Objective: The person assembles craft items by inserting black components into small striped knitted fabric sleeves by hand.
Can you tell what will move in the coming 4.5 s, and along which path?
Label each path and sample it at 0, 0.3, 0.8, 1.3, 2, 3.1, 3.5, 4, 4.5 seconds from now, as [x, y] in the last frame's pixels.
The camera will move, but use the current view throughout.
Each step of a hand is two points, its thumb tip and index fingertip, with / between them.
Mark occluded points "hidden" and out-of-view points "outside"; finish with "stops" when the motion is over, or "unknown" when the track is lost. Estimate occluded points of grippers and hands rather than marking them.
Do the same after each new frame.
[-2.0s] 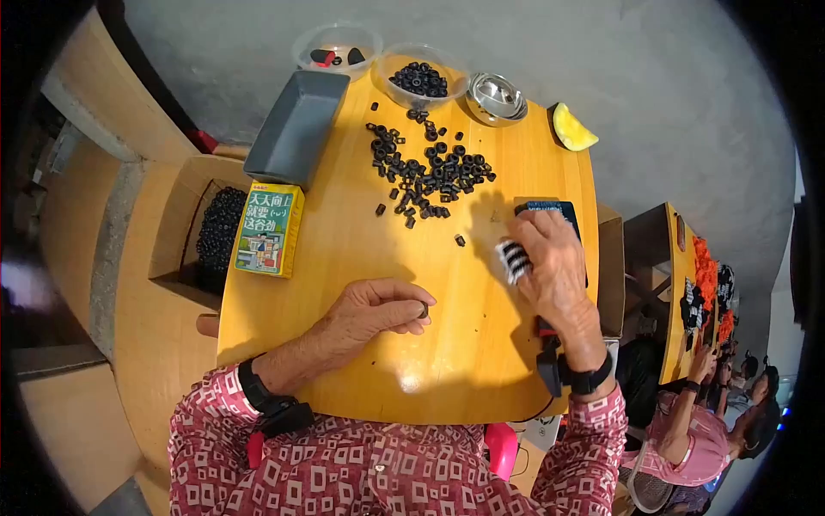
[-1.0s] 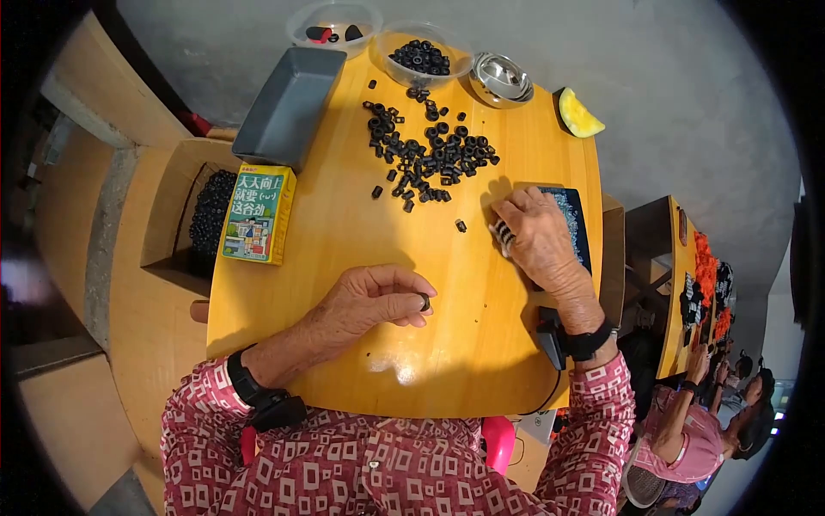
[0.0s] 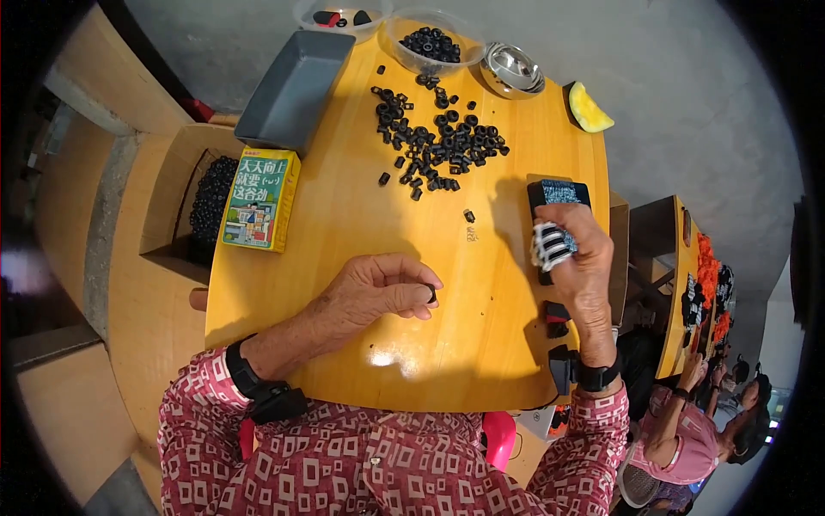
pinch of small metal springs: hidden hidden hidden hidden hidden [544, 217] [501, 217] stops
right hand: [544, 236]/[544, 217] [517, 244]/[513, 224] [564, 236]/[567, 210] [578, 251]/[576, 226] [572, 236]/[568, 205] [543, 229]/[547, 213] [542, 229]/[542, 195] [567, 227]/[564, 201] [576, 173]/[569, 147]

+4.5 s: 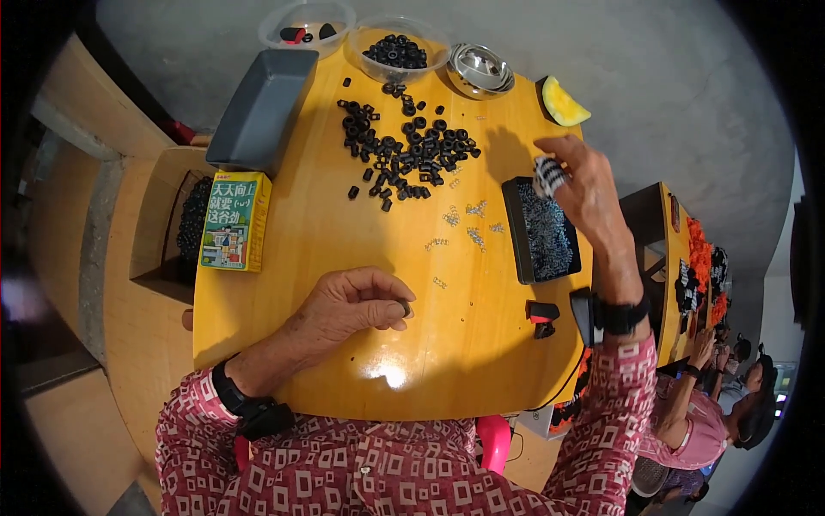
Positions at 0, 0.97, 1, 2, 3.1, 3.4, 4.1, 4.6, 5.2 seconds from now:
black plastic cord-lock barrel: [406, 308] [392, 279] [393, 278] [425, 362] [424, 375] [421, 371] [405, 369] [395, 359] [377, 322]
black plastic cord-lock plunger: [353, 192] [353, 192] [353, 192] [353, 192] [353, 192] [353, 192] [353, 192] [370, 243] [400, 326]
single small metal spring: [440, 283] hidden hidden [450, 366] [428, 390] [421, 385] [406, 373] [396, 365] [378, 326]
left hand: [399, 308]/[408, 299] [382, 277]/[389, 266] [383, 278]/[389, 267] [416, 373]/[424, 354] [414, 385]/[426, 364] [412, 381]/[424, 363] [394, 376]/[406, 356] [383, 365]/[398, 347] [369, 334]/[379, 313]
right hand: [551, 170]/[541, 144] [443, 320]/[443, 309] [443, 320]/[444, 309] [462, 378]/[464, 364] [434, 402]/[439, 388] [428, 402]/[431, 388] [505, 295]/[503, 271] [383, 192]/[372, 179] [420, 326]/[417, 305]

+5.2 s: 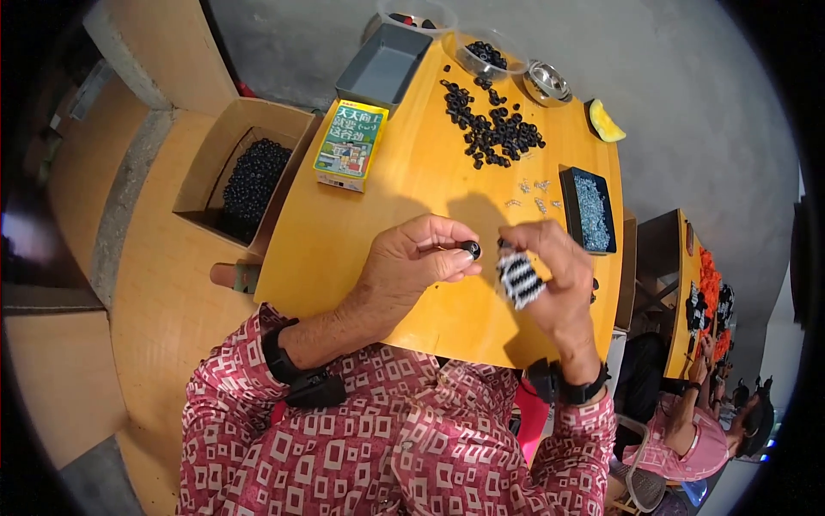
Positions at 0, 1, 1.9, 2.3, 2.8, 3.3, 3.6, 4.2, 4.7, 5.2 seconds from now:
black plastic cord-lock barrel: [470, 249] [524, 276] [522, 279] [524, 291] [524, 313] [525, 314] [522, 314] [512, 312] stops
black plastic cord-lock plunger: [504, 243] [535, 297] [532, 300] [553, 314] [548, 317] [544, 318] [539, 318] [524, 315] hidden hidden
left hand: [463, 258]/[471, 243] [519, 291]/[521, 267] [517, 294]/[518, 270] [517, 304]/[521, 282] [517, 319]/[524, 304] [520, 317]/[525, 306] [516, 322]/[521, 305] [509, 317]/[511, 304] [504, 317]/[507, 306] [502, 310]/[503, 304]
right hand: [507, 257]/[512, 233] [524, 313]/[540, 292] [520, 313]/[537, 295] [540, 322]/[557, 307] [544, 327]/[557, 308] [541, 330]/[553, 310] [537, 333]/[547, 311] [523, 336]/[530, 308] [513, 330]/[526, 305] [508, 328]/[519, 297]

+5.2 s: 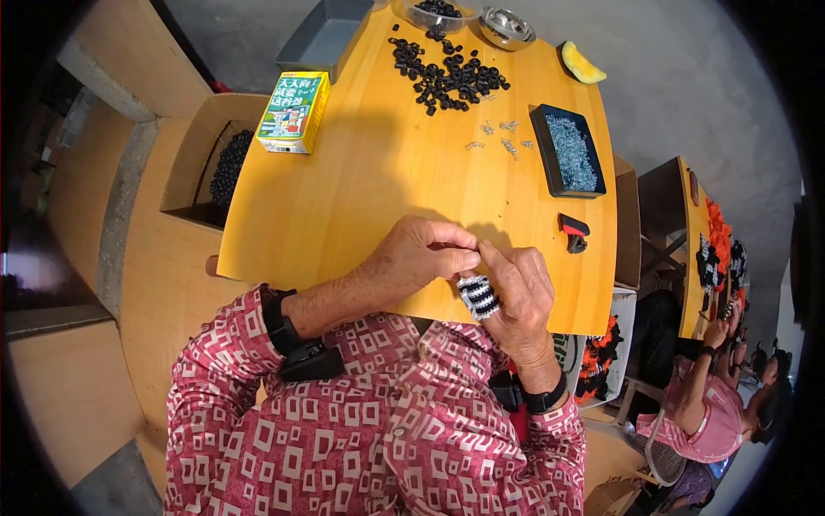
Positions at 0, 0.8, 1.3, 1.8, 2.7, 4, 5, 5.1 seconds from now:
right hand: [484, 280]/[487, 243] [487, 269]/[499, 238] [488, 270]/[495, 242] [477, 260]/[487, 245] [476, 263]/[486, 258] [480, 267]/[492, 260] [477, 263]/[488, 248] [476, 264]/[487, 250]

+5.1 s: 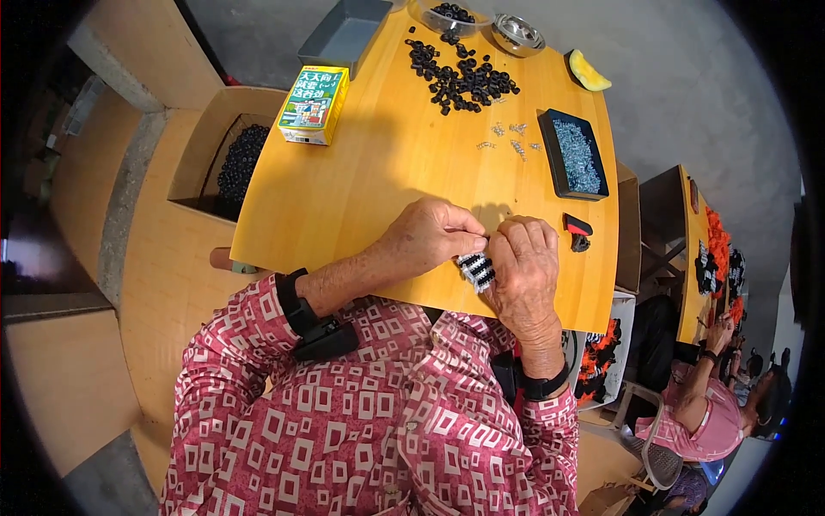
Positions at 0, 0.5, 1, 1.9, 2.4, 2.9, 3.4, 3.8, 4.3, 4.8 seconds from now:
left hand: [479, 244]/[480, 243] [477, 244]/[479, 242] [476, 253]/[480, 244] [475, 238]/[479, 238] [459, 232]/[464, 225] [452, 204]/[458, 200] [465, 211]/[475, 201] [493, 217]/[497, 216] [475, 189]/[481, 201] [475, 226]/[479, 226]
right hand: [487, 258]/[497, 244] [493, 260]/[498, 243] [496, 261]/[501, 240] [491, 250]/[502, 239] [473, 249]/[480, 241] [440, 231]/[447, 216] [440, 234]/[445, 224] [455, 245]/[458, 242] [445, 233]/[453, 221] [487, 241]/[503, 217]

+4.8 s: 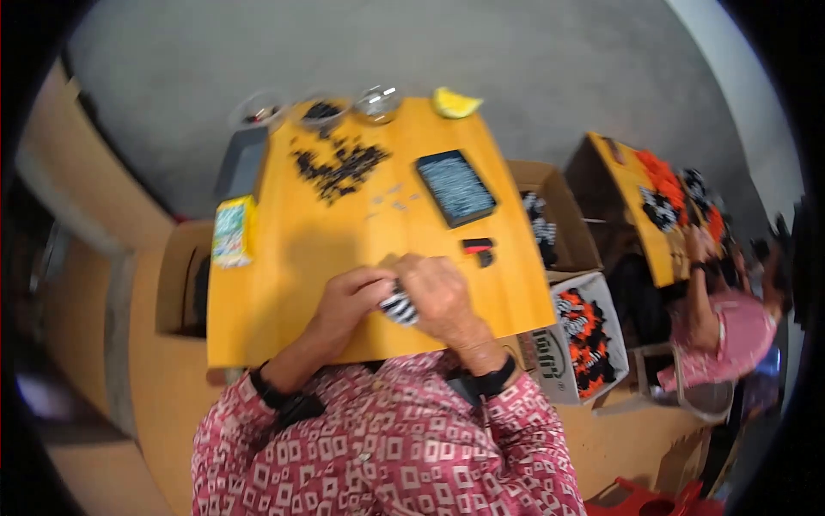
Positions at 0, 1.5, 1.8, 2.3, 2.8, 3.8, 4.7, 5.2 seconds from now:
black plastic cord-lock barrel: hidden [380, 282] [367, 277] [349, 271] [346, 265] [345, 266] [369, 279] [383, 288]
black plastic cord-lock plunger: hidden [393, 286] hidden hidden hidden hidden [402, 273] [399, 283]
left hand: [384, 284]/[392, 283] [379, 289]/[385, 275] [380, 287]/[386, 272] [347, 280]/[351, 264] [343, 271]/[343, 258] [344, 270]/[345, 256] [367, 289]/[372, 273] [376, 294]/[384, 283]
right hand: [399, 292]/[401, 268] [405, 294]/[404, 279] [393, 297]/[397, 279] [370, 296]/[368, 274] [370, 292]/[366, 270] [366, 291]/[369, 274] [406, 291]/[408, 267] [402, 296]/[404, 276]

